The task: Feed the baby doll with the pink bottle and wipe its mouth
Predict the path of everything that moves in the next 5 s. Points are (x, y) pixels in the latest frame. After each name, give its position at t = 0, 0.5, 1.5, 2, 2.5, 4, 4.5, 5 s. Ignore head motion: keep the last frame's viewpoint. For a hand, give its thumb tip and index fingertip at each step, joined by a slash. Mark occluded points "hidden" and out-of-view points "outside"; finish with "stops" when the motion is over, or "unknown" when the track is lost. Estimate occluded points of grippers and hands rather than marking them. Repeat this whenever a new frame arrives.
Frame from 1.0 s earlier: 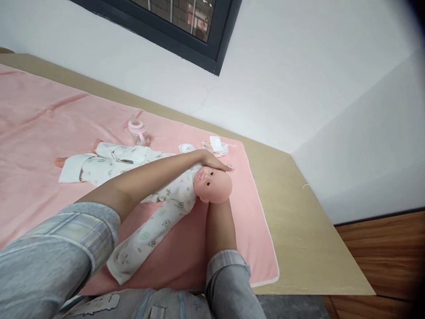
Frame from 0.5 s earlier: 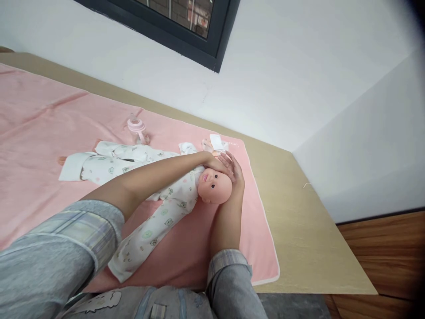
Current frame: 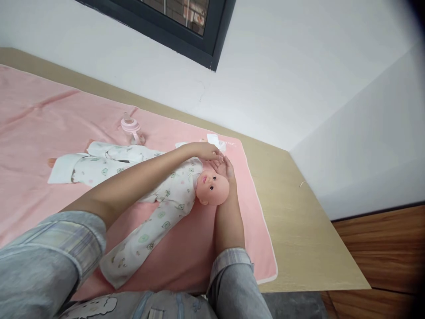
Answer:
baby doll in white patterned pajamas: (164, 183) (163, 181) (157, 176) stops
small white wipe: (213, 140) (213, 140) (204, 147) (204, 149) (202, 151) (200, 176) (202, 173) (203, 174)
left hand: (221, 161)/(218, 162) (197, 148)/(195, 149) (208, 155)/(206, 144) (206, 152)/(202, 151) (203, 151)/(202, 151) (198, 176)/(199, 178) (200, 172)/(204, 174) (202, 172)/(206, 172)

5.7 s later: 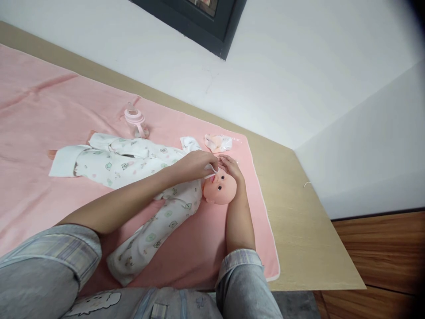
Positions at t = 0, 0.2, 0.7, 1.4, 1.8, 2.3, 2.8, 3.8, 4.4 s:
left hand: (210, 170)/(214, 172) (211, 171)/(216, 174) (211, 177)/(213, 180) (210, 172)/(210, 177) (208, 176)/(209, 181) (208, 176)/(209, 179) (208, 172)/(209, 175) (211, 169)/(214, 172) (211, 176)/(209, 184)

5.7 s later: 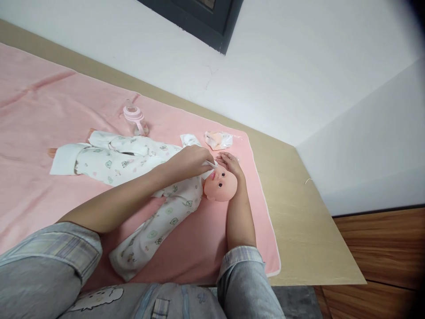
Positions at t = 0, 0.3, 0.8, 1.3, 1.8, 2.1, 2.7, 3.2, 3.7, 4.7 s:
small white wipe: (210, 168) (208, 174) (208, 175) (208, 170) (210, 170) (210, 170) (211, 175) (210, 176) (211, 172) (201, 149)
left hand: (208, 166)/(211, 170) (207, 174)/(209, 178) (207, 174)/(205, 180) (206, 170)/(209, 173) (209, 168)/(209, 173) (210, 167)/(212, 170) (212, 172)/(211, 176) (212, 173)/(209, 179) (211, 168)/(212, 173) (187, 146)/(201, 144)
right hand: (221, 154)/(221, 154) (221, 154)/(222, 154) (221, 154)/(221, 154) (220, 154)/(221, 154) (220, 154)/(220, 155) (220, 154)/(220, 155) (221, 154)/(221, 154) (221, 154)/(221, 154) (221, 154)/(221, 154) (196, 152)/(196, 133)

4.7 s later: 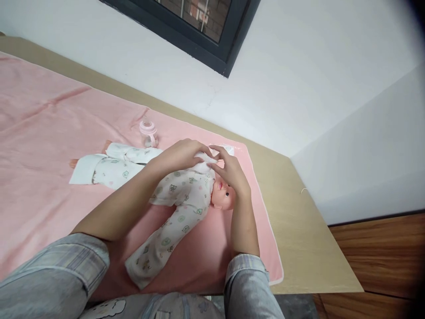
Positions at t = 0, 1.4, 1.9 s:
small white wipe: (208, 159) (218, 148) (218, 148)
left hand: (200, 158)/(212, 156) (144, 121)/(136, 107) (154, 140)/(150, 124)
right hand: (209, 164)/(209, 147) (237, 154)/(234, 153) (233, 170)/(242, 163)

